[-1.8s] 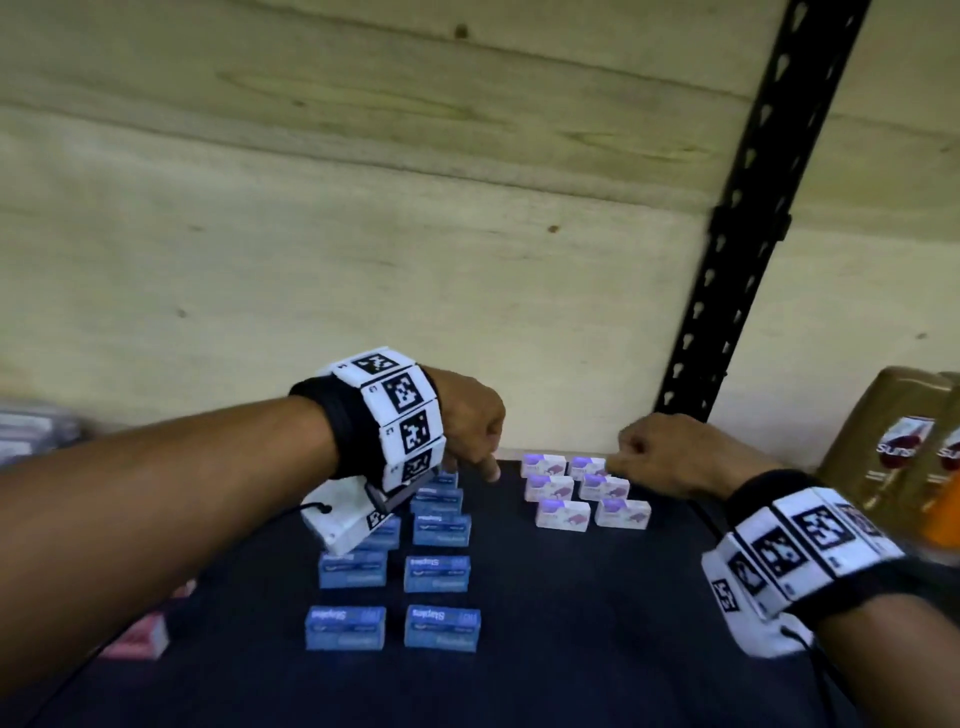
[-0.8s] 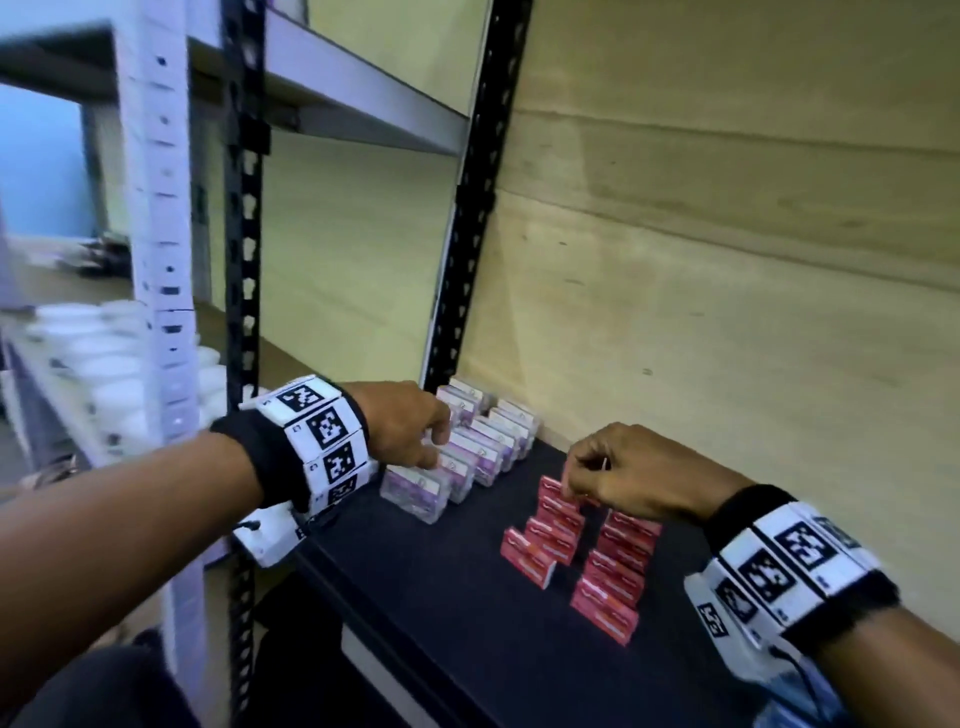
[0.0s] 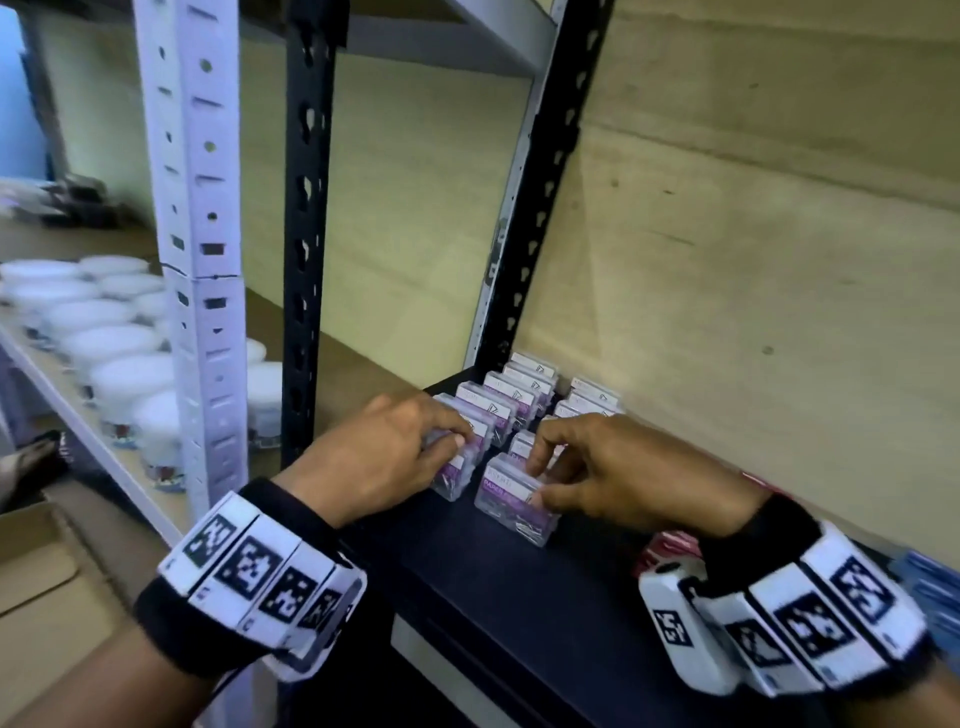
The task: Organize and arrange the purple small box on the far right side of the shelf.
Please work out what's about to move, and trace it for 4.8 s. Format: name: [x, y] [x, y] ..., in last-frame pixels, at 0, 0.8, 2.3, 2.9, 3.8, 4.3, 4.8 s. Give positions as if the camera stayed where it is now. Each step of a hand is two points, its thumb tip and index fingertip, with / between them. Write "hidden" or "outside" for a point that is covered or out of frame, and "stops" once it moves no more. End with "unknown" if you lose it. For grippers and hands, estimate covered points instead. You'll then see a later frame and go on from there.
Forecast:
clear paper clip box with purple label: [454, 462] [489, 519] [472, 506] stops
clear paper clip box with purple label: [516, 501] [547, 559] stops
clear paper clip box with purple label: [466, 426] hidden [473, 444] [491, 470] [486, 485] stops
clear paper clip box with purple label: [531, 450] [531, 450] [552, 488] [574, 518] [572, 536] [568, 532] [566, 527]
clear paper clip box with purple label: [486, 407] [486, 407] [486, 407] [486, 407] [493, 475] stops
clear paper clip box with purple label: [564, 444] [564, 444] [564, 444] [564, 444] [568, 514] stops
left hand: [466, 435]/[478, 434] [515, 484]/[520, 475] [485, 420]/[479, 416] [496, 458]/[491, 450] [511, 468]/[514, 459] [453, 520]/[514, 467] [466, 513]/[520, 447]
right hand: [523, 500]/[527, 479] [561, 566]/[560, 537] [574, 494]/[559, 466] [594, 528]/[573, 503] [585, 528]/[569, 496] [587, 608]/[563, 507] [574, 579]/[556, 485]

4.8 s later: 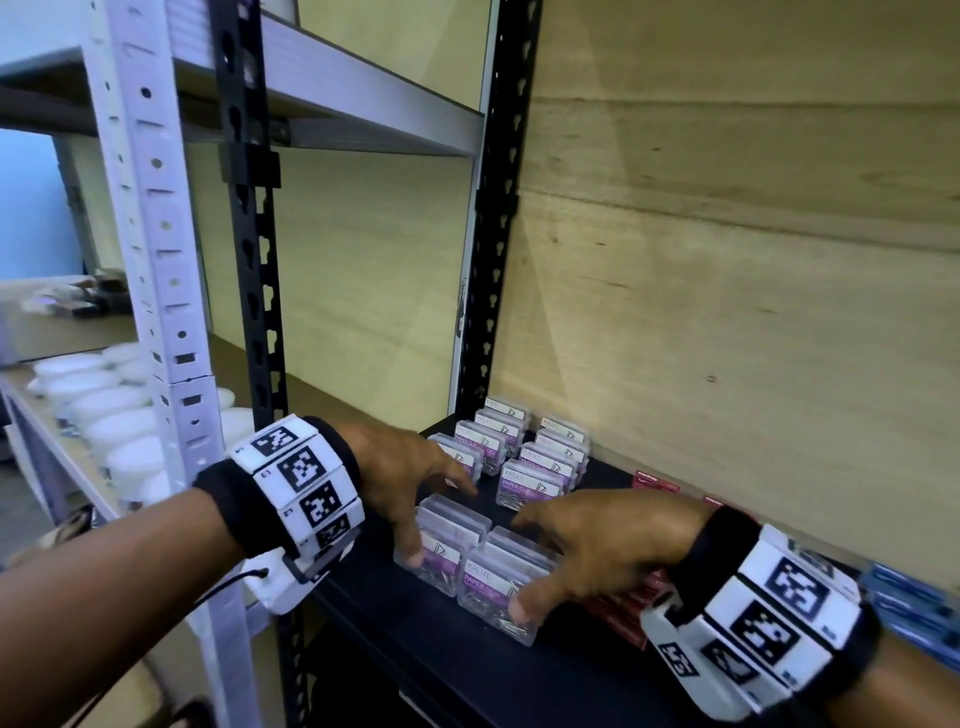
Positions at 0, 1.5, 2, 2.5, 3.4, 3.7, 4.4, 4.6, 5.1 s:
clear paper clip box with purple label: [458, 456] [468, 495] [470, 505] stops
clear paper clip box with purple label: [528, 486] [526, 522] [533, 534] stops
clear paper clip box with purple label: [480, 444] hidden hidden hidden [479, 449] [482, 459] [484, 488] stops
clear paper clip box with purple label: [546, 462] hidden hidden hidden [544, 468] [544, 474] [544, 510] [544, 516] [544, 520]
left hand: [419, 562]/[476, 494] [474, 480]/[498, 481] [473, 495]/[499, 500] [477, 496]/[502, 503] [482, 423]/[495, 426] [488, 433]/[507, 436] [488, 474]/[506, 478] stops
right hand: [508, 618]/[508, 528] [532, 524]/[515, 500] [533, 540]/[517, 513] [529, 535]/[517, 517] [546, 463]/[537, 444] [545, 468]/[539, 451] [543, 510]/[536, 490] [543, 515]/[535, 495] [544, 519]/[533, 498]

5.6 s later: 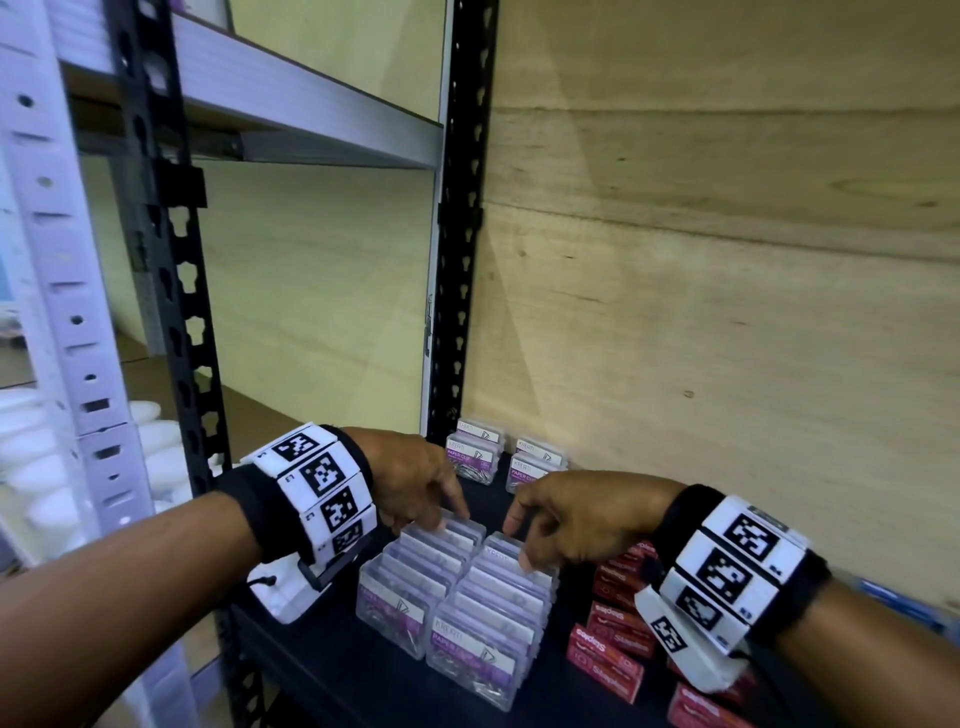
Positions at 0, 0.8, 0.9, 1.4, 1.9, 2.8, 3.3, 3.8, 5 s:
clear paper clip box with purple label: [471, 459] [471, 459] [471, 459] [470, 458] [471, 462] [478, 503] [477, 512] [474, 515] [468, 511]
clear paper clip box with purple label: [528, 471] [528, 471] [528, 471] [533, 479] [534, 481] [532, 528] [529, 540] stops
left hand: [449, 524]/[473, 516] [459, 527]/[470, 523] [458, 525]/[470, 522] [482, 431]/[486, 421] [473, 445]/[486, 439] [481, 499]/[494, 488] [476, 512]/[489, 504] [471, 514]/[487, 507] [485, 420]/[495, 417]
right hand: [516, 562]/[503, 535] [500, 559]/[504, 547] [501, 536]/[504, 530] [530, 462]/[529, 445] [542, 473]/[535, 456] [538, 527]/[525, 504] [535, 546]/[521, 522] [535, 546]/[519, 523] [550, 453]/[543, 440]

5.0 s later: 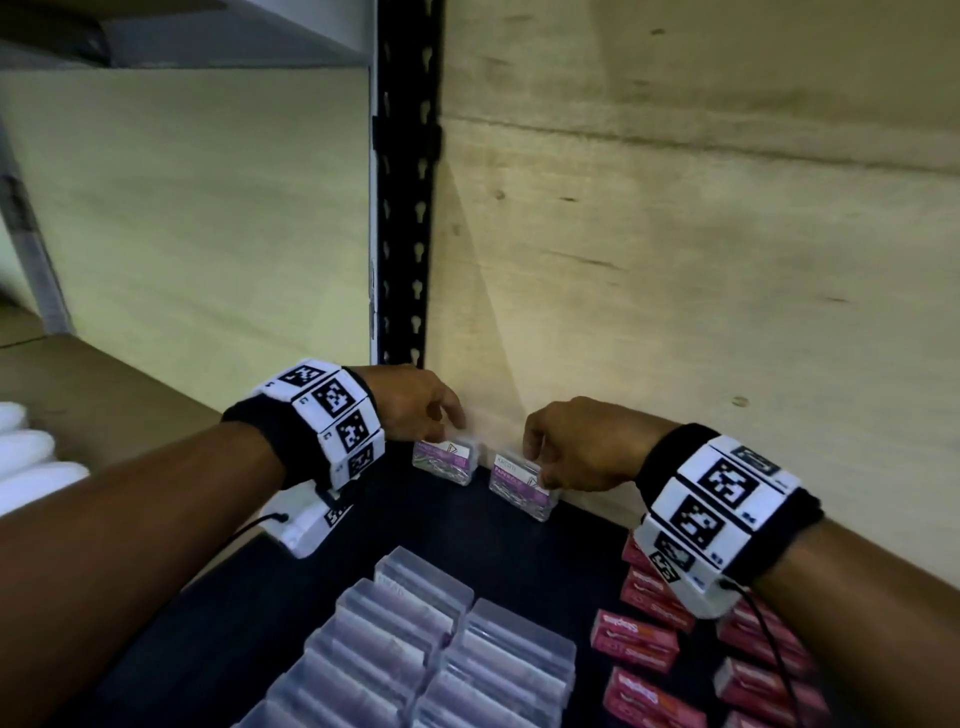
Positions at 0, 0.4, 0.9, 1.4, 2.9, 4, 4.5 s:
clear paper clip box with purple label: [317, 723] [317, 723] [317, 723] [317, 723] [317, 723] outside outside
clear paper clip box with purple label: [499, 672] [499, 672] [499, 672] [499, 672] [499, 672] [484, 686] [484, 686]
clear paper clip box with purple label: [519, 638] [519, 638] [519, 638] [519, 638] [519, 638] [491, 654] [490, 653]
clear paper clip box with purple label: [446, 458] [450, 466] [450, 505] [444, 553] [431, 597] [437, 583] [436, 584]
clear paper clip box with purple label: [523, 486] [522, 491] [523, 530] [526, 586] [518, 623] [506, 623] [507, 615]
left hand: [451, 431]/[465, 423] [449, 435]/[470, 437] [453, 477]/[474, 476] [444, 528]/[469, 523] outside/[427, 548] outside/[425, 561] outside/[426, 576]
right hand: [540, 479]/[529, 457] [536, 487]/[526, 462] [539, 530]/[527, 501] [545, 596]/[527, 557] outside/[506, 604] outside/[483, 606] outside/[481, 607]

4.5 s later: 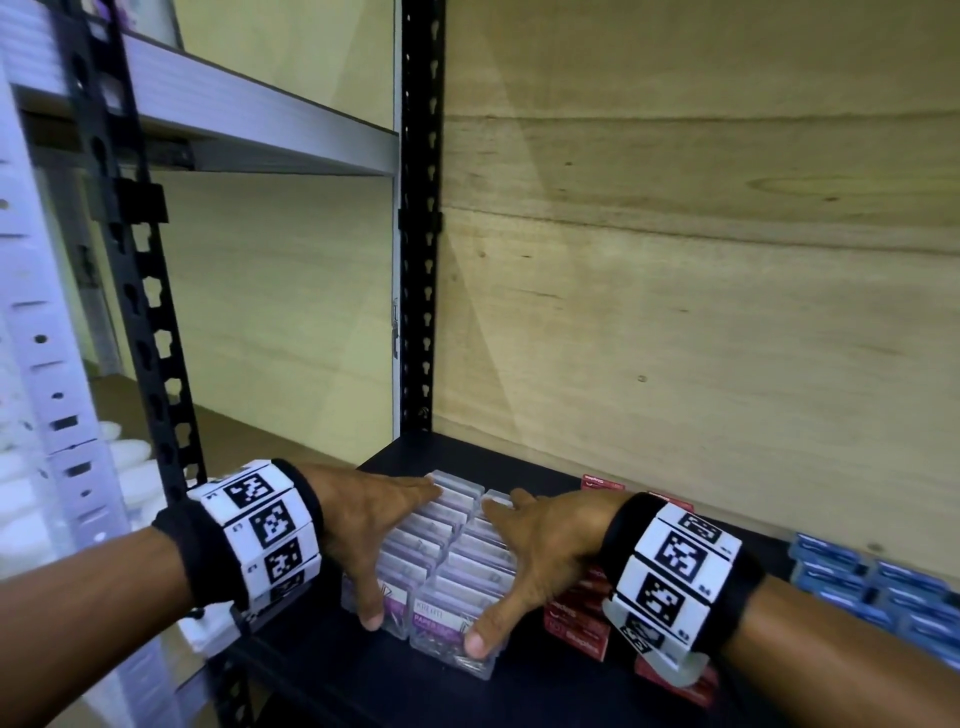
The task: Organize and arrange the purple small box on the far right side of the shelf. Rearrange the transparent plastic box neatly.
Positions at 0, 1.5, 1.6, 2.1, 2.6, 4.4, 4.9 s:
red staples box: [576, 630] [618, 715] [608, 716] outside outside outside outside
red staples box: [677, 680] outside outside outside outside stops
left hand: [379, 617]/[449, 487] [620, 707]/[648, 688] [617, 719]/[643, 694] outside/[617, 725] outside [595, 589]/[589, 557] unknown
right hand: [479, 645]/[484, 504] outside outside outside outside [708, 619]/[705, 601] unknown

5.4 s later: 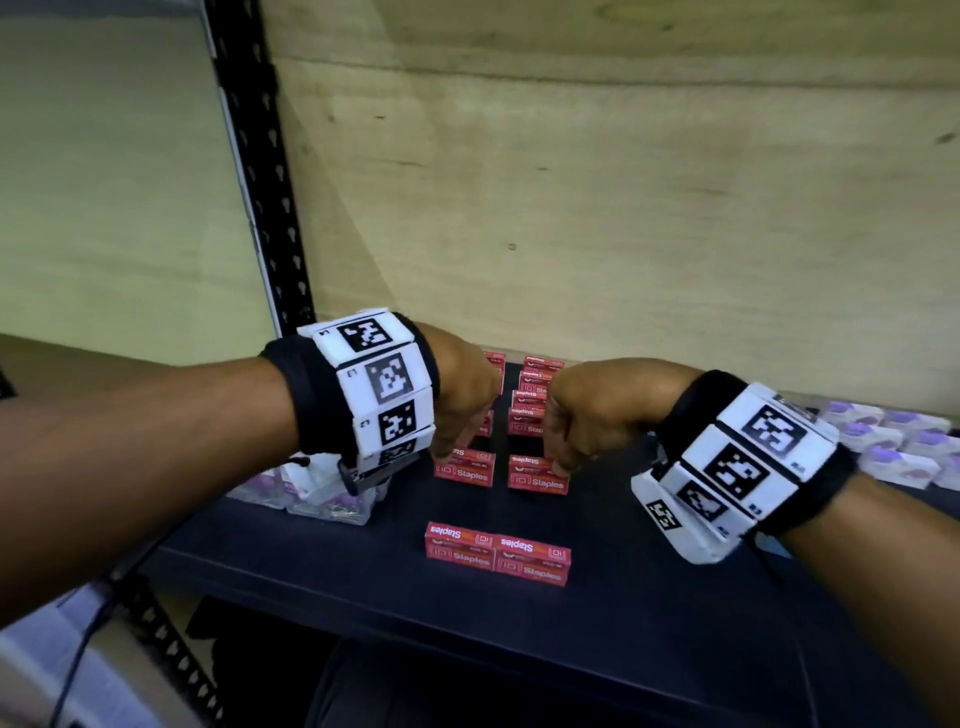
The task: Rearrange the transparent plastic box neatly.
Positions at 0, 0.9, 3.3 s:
red staples box: [465, 468] [436, 520] [464, 530]
red staples box: [537, 476] [558, 543] [533, 544]
red staples box: [526, 423] [526, 423] [547, 443]
left hand: [461, 443]/[465, 435] [405, 540]/[456, 493] [459, 402]/[455, 402]
right hand: [574, 465]/[562, 476] [582, 577]/[548, 522] [576, 443]/[568, 436]

